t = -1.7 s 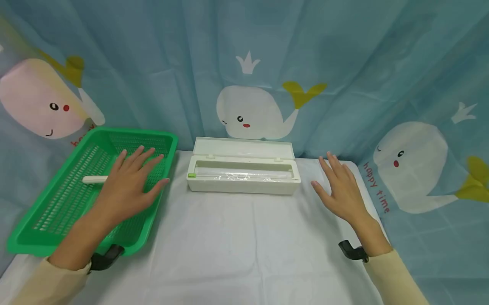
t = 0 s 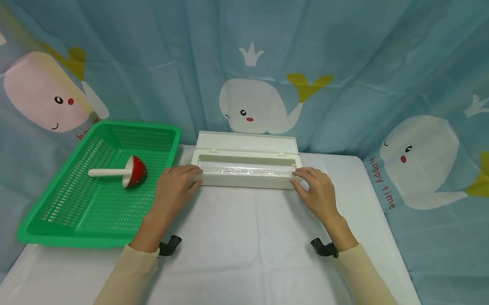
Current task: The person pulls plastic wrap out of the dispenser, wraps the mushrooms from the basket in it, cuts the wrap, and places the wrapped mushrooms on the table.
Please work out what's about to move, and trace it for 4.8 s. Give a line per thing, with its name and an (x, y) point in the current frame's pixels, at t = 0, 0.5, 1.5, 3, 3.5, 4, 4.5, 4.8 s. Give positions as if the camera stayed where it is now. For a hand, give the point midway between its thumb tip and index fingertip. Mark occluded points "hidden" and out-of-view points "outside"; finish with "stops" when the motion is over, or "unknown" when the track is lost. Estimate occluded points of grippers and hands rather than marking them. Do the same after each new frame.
clear plastic wrap sheet: (248, 171) (248, 170) (249, 168) (248, 163) (248, 162) stops
left hand: (194, 177) (198, 176) (196, 167) (192, 160) (191, 159) (190, 155) (189, 152) (188, 150)
right hand: (288, 178) (287, 176) (292, 172) (295, 159) (296, 153) (298, 152) (301, 152) (303, 150)

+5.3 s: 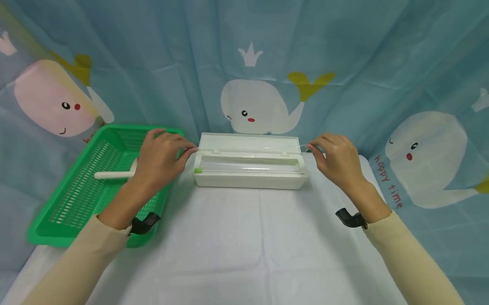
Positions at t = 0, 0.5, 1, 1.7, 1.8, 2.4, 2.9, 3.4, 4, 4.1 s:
clear plastic wrap sheet: (251, 158) (251, 156) (251, 154) (251, 150) (251, 149) (252, 146) (251, 143) (252, 140) (255, 134) (255, 132)
left hand: (189, 149) (188, 147) (184, 143) (181, 134) (181, 133) (179, 128) (174, 125) (173, 116) (173, 102) (173, 100)
right hand: (305, 147) (309, 144) (311, 139) (315, 130) (316, 129) (318, 121) (321, 114) (325, 110) (336, 102) (337, 100)

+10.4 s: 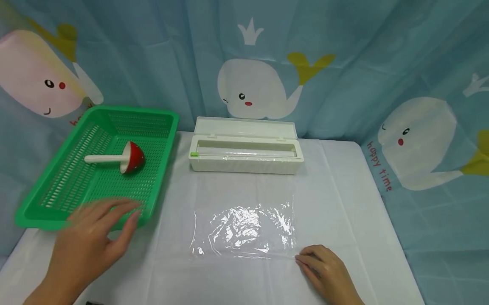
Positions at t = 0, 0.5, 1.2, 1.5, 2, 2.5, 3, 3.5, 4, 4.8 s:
red-capped toy mushroom: (125, 158) (125, 158) (125, 158) (125, 158) (126, 158) (126, 154) (121, 143) (135, 149) (189, 168) (238, 188)
left hand: (131, 214) (112, 172) (107, 154) (110, 155) (117, 161) (115, 156) (110, 146) (120, 150) (179, 170) (231, 192)

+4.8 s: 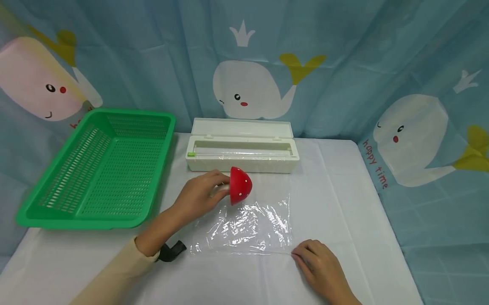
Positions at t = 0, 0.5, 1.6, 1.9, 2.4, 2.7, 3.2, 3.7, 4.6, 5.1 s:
red-capped toy mushroom: (233, 186) (243, 194) (249, 201) (252, 203) (249, 207) (249, 206) (249, 206) (249, 206) (249, 197) (248, 193)
clear plastic wrap sheet: (241, 213) (243, 215) (243, 219) (241, 217) (242, 216) (242, 216) (242, 216) (243, 214) (244, 197) (244, 190)
left hand: (226, 190) (235, 198) (240, 203) (236, 203) (230, 207) (217, 209) (194, 254) (192, 247) (193, 212) (196, 187)
right hand: (290, 259) (290, 258) (291, 258) (290, 257) (290, 256) (289, 255) (287, 255) (291, 255) (297, 212) (289, 188)

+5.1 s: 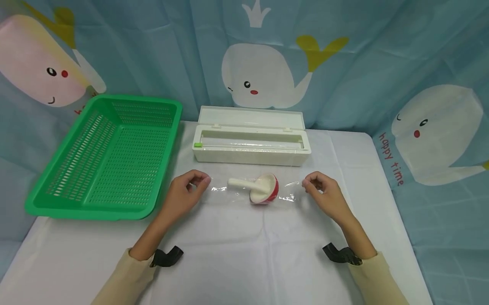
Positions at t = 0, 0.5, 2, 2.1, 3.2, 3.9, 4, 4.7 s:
left hand: (203, 181) (207, 174) (215, 175) (216, 176) (227, 191) (232, 185) (231, 184) (226, 188)
right hand: (300, 184) (293, 176) (282, 177) (281, 177) (265, 185) (261, 184) (261, 184) (263, 188)

